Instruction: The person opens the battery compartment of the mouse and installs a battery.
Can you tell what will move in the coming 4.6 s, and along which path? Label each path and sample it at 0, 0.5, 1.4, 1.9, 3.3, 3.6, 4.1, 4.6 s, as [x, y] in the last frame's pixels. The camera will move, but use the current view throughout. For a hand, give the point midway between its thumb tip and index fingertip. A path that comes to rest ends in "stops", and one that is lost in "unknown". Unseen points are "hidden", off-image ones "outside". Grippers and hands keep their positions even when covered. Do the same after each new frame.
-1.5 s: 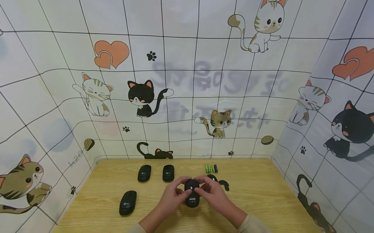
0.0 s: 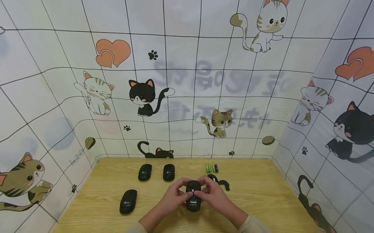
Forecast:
curved black battery cover: [194, 183] [197, 179] [208, 175] [216, 174] [235, 181] stops
right hand: [197, 189] [200, 182] [212, 177] [220, 175] [238, 181] [238, 182] [238, 182] [237, 178]

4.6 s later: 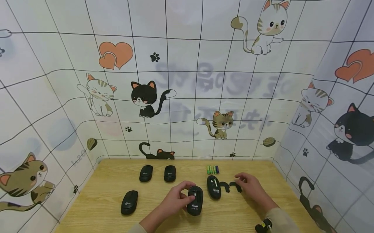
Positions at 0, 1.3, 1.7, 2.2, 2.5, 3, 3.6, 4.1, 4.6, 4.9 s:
blue battery: [217, 170] [218, 169] [221, 169] [221, 169] [218, 169] [212, 172] [204, 179] [201, 183] [198, 186] [197, 187]
right hand: [237, 179] [220, 169] [222, 167] [222, 168] [220, 167] [214, 170] [206, 178] [202, 183] [199, 187] [199, 188]

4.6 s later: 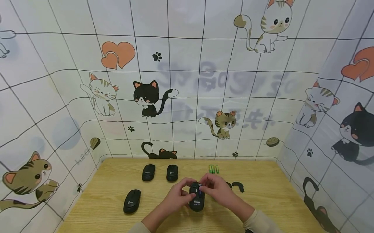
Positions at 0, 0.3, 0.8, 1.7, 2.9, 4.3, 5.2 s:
black wireless mouse: [196, 197] [196, 196] [196, 194] [197, 195] [198, 194] [199, 192] [200, 188]

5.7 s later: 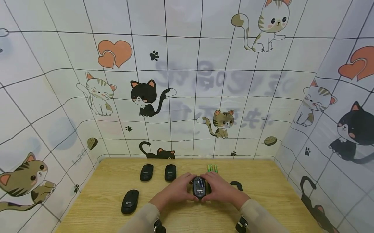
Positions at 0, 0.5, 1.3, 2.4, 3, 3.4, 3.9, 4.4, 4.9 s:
black wireless mouse: [171, 172] [171, 172] [171, 172] [171, 172] [169, 173] [169, 173] [170, 173] [174, 171] [180, 175]
left hand: [201, 188] [200, 189] [200, 189] [174, 172] [173, 174] [173, 174] [173, 173] [176, 172] [183, 175]
right hand: [202, 188] [203, 190] [203, 191] [178, 173] [173, 174] [173, 174] [173, 174] [176, 171] [183, 174]

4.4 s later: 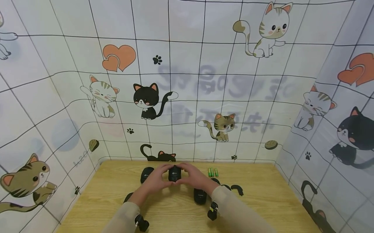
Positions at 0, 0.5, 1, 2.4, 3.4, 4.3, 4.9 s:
black wireless mouse: [175, 174] [181, 177] [187, 185] [190, 193] [190, 197] stops
left hand: [177, 175] [184, 178] [190, 185] [193, 184] [194, 184] stops
right hand: [177, 174] [184, 177] [191, 184] [192, 189] stops

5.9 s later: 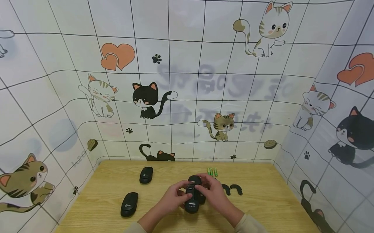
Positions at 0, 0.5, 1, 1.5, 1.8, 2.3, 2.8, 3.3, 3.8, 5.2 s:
curved black battery cover: [195, 179] [204, 174] [217, 174] [228, 174] [235, 175] [241, 178] [246, 183] [247, 185] [246, 186] [244, 188]
right hand: [197, 181] [206, 176] [220, 174] [233, 174] [239, 175] [244, 180] [249, 183] [250, 185] [250, 186] [233, 174]

